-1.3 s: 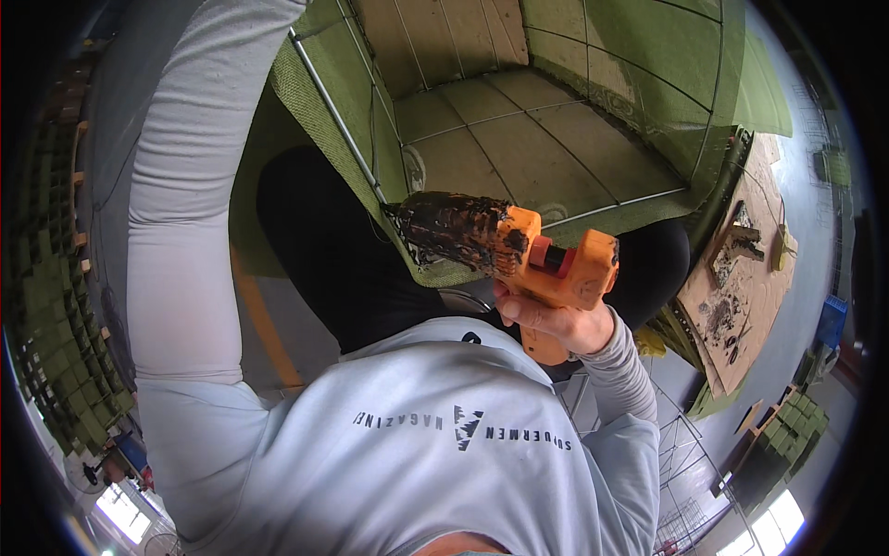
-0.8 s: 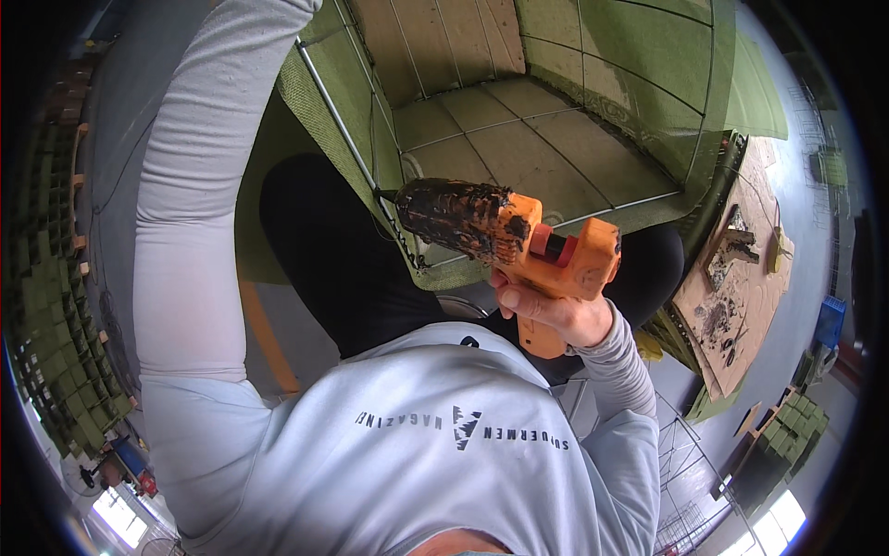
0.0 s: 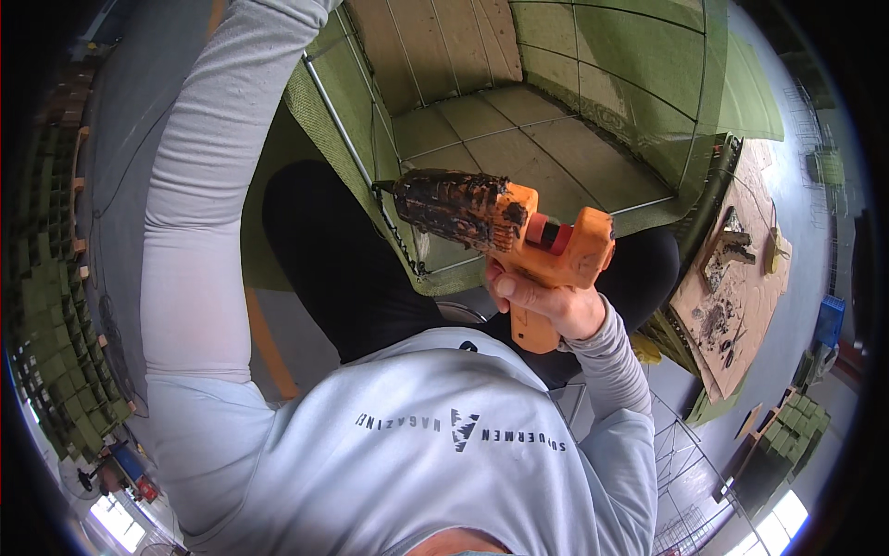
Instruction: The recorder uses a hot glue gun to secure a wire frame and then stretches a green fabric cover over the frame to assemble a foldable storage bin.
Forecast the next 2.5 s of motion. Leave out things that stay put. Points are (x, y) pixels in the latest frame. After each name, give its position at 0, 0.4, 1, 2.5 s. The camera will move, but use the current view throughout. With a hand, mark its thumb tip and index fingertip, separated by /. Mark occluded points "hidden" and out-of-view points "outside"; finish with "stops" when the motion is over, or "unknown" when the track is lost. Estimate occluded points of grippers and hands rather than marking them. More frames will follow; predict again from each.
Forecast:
orange hot glue gun: (514, 229) (513, 222) (501, 210) (503, 249)
right hand: (492, 289)/(495, 275) (493, 281)/(491, 269) (481, 270)/(478, 257) (487, 297)/(486, 280)

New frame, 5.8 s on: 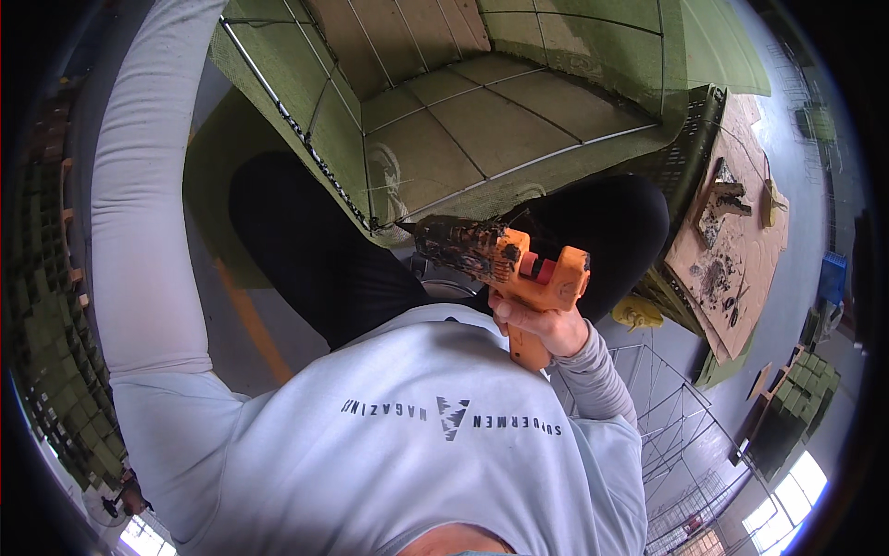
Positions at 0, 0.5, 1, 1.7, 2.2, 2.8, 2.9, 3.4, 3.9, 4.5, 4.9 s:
green fabric bin with wire frame: hidden hidden hidden (332, 2) outside outside stops
orange hot glue gun: (511, 264) (516, 257) (725, 271) (653, 189) (621, 176) (593, 189) (596, 193) (596, 144) (604, 128) (605, 117) (614, 105)
long black glue stick: hidden hidden hidden (613, 81) (613, 81) (613, 81) (608, 72) (672, 53) (770, 143) (811, 205) (784, 66)
right hand: (495, 310)/(499, 304) (496, 305)/(497, 291) (720, 278)/(711, 249) (645, 190)/(637, 179) (606, 178)/(604, 171) (581, 191)/(578, 187) (583, 192)/(579, 189) (584, 151)/(589, 156) (582, 141)/(592, 146) (580, 131)/(593, 134) (588, 113)/(598, 117)

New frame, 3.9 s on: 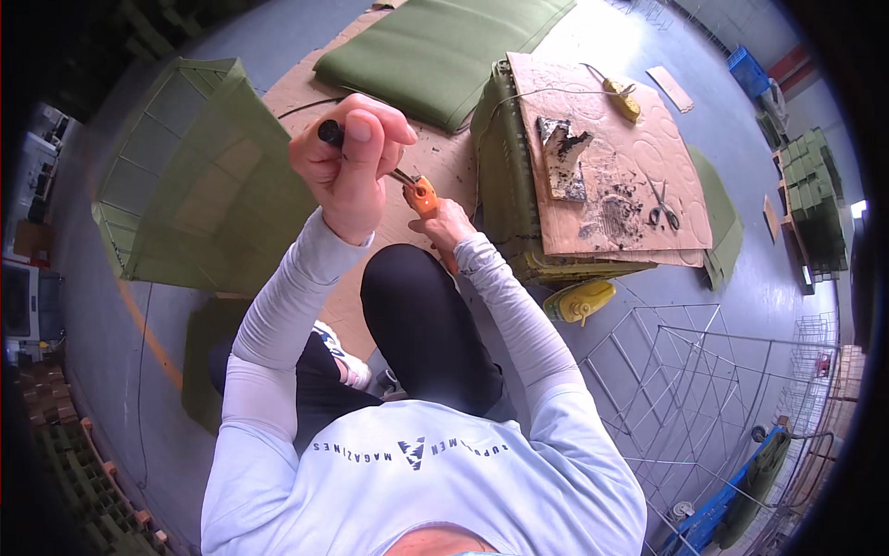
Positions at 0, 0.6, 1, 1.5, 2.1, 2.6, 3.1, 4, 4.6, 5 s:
green fabric bin with wire frame: (201, 181) (201, 181) (201, 181) (201, 181) (201, 181) (217, 179) (220, 180) (268, 224) (296, 256) (296, 270)
orange hot glue gun: (422, 199) (405, 198) (403, 183) (349, 195) (369, 194) (373, 197) (374, 193) (410, 270) (417, 356) (417, 368)
long black glue stick: (378, 158) (295, 256) (262, 153) (265, 119) (380, 132) (401, 146) (404, 140) (439, 400) (314, 419) (291, 405)
left hand: (350, 121)/(402, 141) (342, 252)/(368, 213) (319, 108)/(345, 107) (305, 93)/(328, 94) (142, 150)/(140, 145) (120, 199)/(115, 198) (122, 211)/(125, 213) (138, 267)/(133, 265) (170, 280)/(155, 271) (169, 283)/(154, 274)
right hand: (412, 225)/(427, 220) (394, 228)/(412, 215) (388, 209)/(404, 200) (354, 218)/(369, 211) (379, 222)/(388, 217) (380, 225)/(387, 217) (380, 220)/(384, 213) (428, 321)/(401, 296) (428, 398)/(407, 384) (425, 410)/(410, 397)

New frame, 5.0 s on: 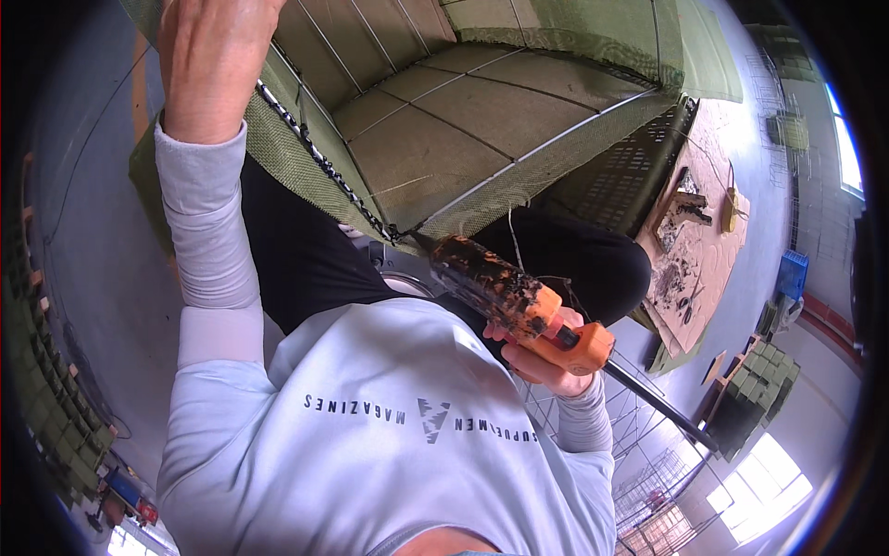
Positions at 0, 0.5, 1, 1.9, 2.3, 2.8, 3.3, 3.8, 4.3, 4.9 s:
orange hot glue gun: (528, 306) (540, 301) (562, 292) (566, 287) (581, 277) (584, 276) (568, 285) (605, 260) (606, 238) (630, 249)
long black glue stick: (656, 400) (662, 409) (669, 407) (672, 405) (679, 402) (685, 401) (681, 401) (705, 398) (762, 369) (757, 391)
left hand: outside outside (267, 14)/outside (266, 0)/outside outside outside outside outside outside outside
right hand: (506, 351)/(503, 330) (515, 347)/(515, 334) (532, 337)/(531, 326) (537, 329)/(539, 316) (553, 314)/(556, 301) (552, 317)/(554, 305) (538, 325)/(541, 311) (574, 296)/(575, 283) (590, 301)/(590, 277) (596, 313)/(598, 294)

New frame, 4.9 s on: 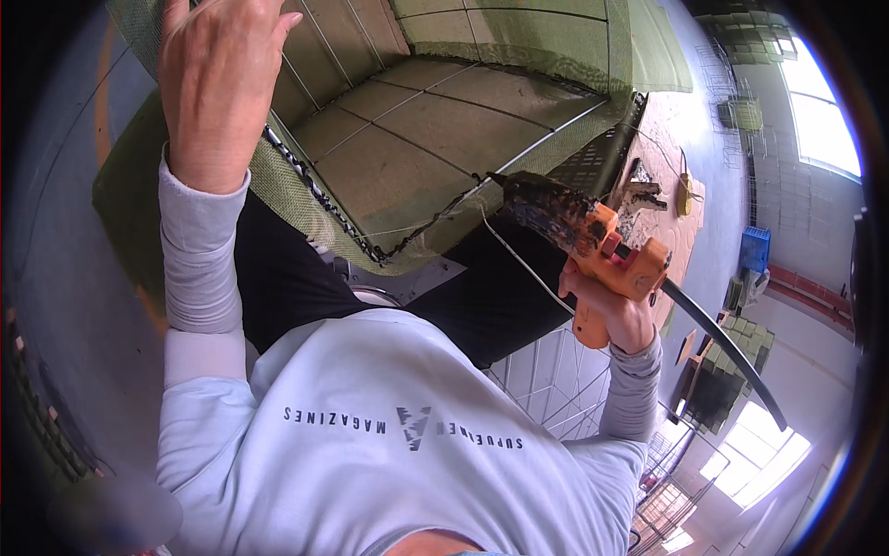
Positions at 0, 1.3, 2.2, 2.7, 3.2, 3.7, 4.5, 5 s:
orange hot glue gun: (590, 236) (592, 231) (566, 265) (586, 242) (597, 237) (588, 246) (613, 212) (629, 191)
long black glue stick: (731, 347) (728, 331) (674, 365) (675, 356) (674, 360) (694, 349) (704, 330) (746, 302)
right hand: (565, 299)/(565, 281) (572, 279)/(574, 266) (539, 299)/(541, 283) (555, 275)/(559, 248) (566, 262)/(569, 243) (563, 274)/(566, 254) (591, 236)/(594, 221) (610, 218)/(608, 218)

